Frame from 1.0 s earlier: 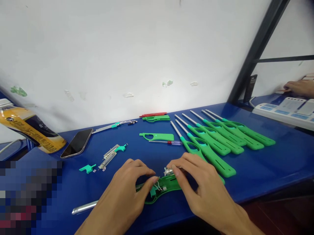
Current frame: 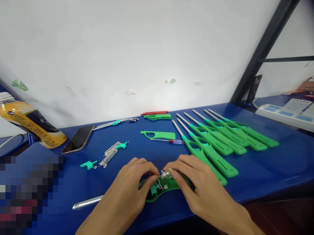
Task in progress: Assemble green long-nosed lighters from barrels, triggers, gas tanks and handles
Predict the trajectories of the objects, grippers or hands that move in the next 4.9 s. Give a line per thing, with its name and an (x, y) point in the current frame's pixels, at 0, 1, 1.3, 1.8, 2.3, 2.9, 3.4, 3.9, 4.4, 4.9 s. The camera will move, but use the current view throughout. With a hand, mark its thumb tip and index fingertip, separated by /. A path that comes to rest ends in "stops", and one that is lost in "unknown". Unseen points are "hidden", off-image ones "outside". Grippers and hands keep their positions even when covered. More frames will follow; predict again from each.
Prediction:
clear gas tank: (169, 174) (169, 173) (169, 172) (169, 173) (169, 173) (169, 173) (168, 172) (169, 174) (169, 179) (168, 181)
left hand: (153, 173)/(159, 182) (152, 170)/(158, 179) (152, 169)/(158, 179) (152, 171)/(159, 179) (150, 168)/(155, 178) (152, 170)/(156, 180) (148, 167)/(157, 167) (152, 199)/(156, 177) (149, 198)/(154, 180) (135, 194)/(142, 176)
right hand: (173, 171)/(164, 175) (171, 172)/(160, 170) (171, 174)/(161, 172) (171, 173)/(162, 172) (172, 174)/(162, 170) (172, 175)/(163, 172) (171, 171)/(164, 171) (173, 170)/(166, 173) (171, 178)/(166, 176) (172, 179)/(163, 177)

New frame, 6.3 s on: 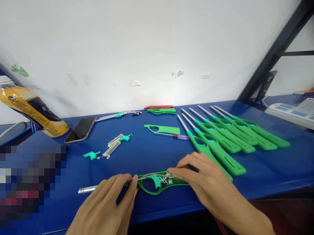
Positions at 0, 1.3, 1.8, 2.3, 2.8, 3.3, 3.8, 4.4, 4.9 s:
left hand: (121, 203)/(137, 181) (135, 179)/(147, 178) (141, 181)/(149, 177) (144, 181)/(153, 177) (152, 187)/(154, 178) (152, 184)/(157, 177) (153, 184)/(156, 176) (153, 184)/(157, 173) (153, 185)/(156, 177)
right hand: (184, 172)/(168, 174) (189, 173)/(164, 173) (188, 174)/(165, 175) (187, 175)/(161, 173) stops

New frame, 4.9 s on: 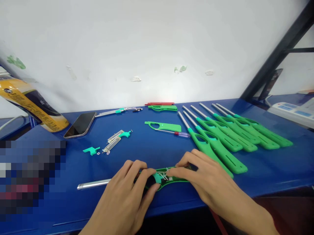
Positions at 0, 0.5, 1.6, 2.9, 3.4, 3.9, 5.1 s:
green handle cover half: (165, 127) (165, 127) (165, 127) hidden hidden (165, 176) (166, 175)
left hand: (153, 181)/(157, 173) (152, 180)/(156, 176) (150, 186)/(155, 168) (119, 168)/(128, 155) (133, 178)/(146, 170) (131, 177)/(144, 170) (118, 183)/(125, 178)
right hand: (189, 172)/(162, 170) (183, 173)/(168, 175) unknown

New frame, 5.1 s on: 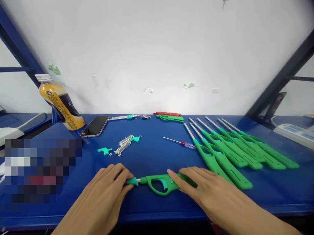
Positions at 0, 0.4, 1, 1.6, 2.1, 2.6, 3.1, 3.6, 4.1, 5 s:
green long-nosed lighter body with metal barrel: (152, 183) (152, 179) (152, 184) (153, 185) (152, 181) (151, 183) (148, 183) (146, 188) (147, 189) (146, 186)
green handle cover half: (172, 182) (173, 180) (174, 187) (175, 187) (173, 183) (173, 183) (171, 181) (169, 186) (169, 188) (168, 184)
left hand: (130, 183)/(135, 179) (136, 180)/(144, 174) (133, 182)/(148, 178) (131, 183)/(150, 177) (138, 183)/(150, 171) (135, 182)/(152, 174) (149, 190)/(155, 168) (162, 191)/(166, 178) (159, 186)/(167, 183) (161, 188)/(168, 176)
right hand: (201, 195)/(168, 172) (183, 192)/(167, 170) (182, 196)/(166, 176) (180, 196)/(165, 176) (178, 188)/(166, 173) (181, 188)/(167, 173) (180, 189)/(171, 178) (173, 195)/(165, 186) (173, 195)/(165, 184) (156, 139)/(153, 136)

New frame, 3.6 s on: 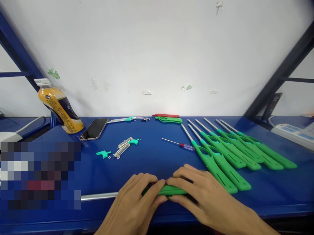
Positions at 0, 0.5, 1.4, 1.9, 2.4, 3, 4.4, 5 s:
teal plastic trigger: (134, 142) (134, 142) (134, 142) (134, 142) (136, 133) (139, 132) stops
left hand: (161, 194)/(165, 181) (157, 189)/(165, 186) (159, 191)/(167, 179) stops
right hand: (172, 197)/(164, 189) (172, 198)/(164, 186) (155, 142)/(151, 138) (138, 142)/(136, 137) (139, 141)/(137, 136) (152, 118)/(152, 116) (177, 176)/(172, 177) (187, 144)/(185, 147)

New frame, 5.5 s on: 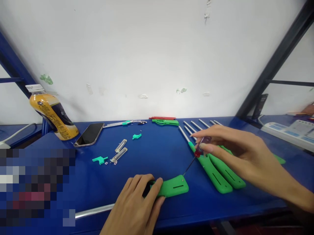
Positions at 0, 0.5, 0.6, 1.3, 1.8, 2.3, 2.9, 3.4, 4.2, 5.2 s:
small screwdriver with red and purple handle: (197, 155) (195, 158) (194, 159) (195, 174) (190, 165) (193, 168) (194, 165) (193, 165) (192, 163) (192, 166)
right hand: (202, 147)/(194, 139) (199, 151)/(189, 144) (197, 152)/(188, 144) (210, 168)/(186, 169) (195, 156)/(179, 145) (196, 165)/(185, 157) (188, 163)/(186, 152) (194, 156)/(188, 149) (190, 157)/(186, 145) (200, 158)/(186, 153)

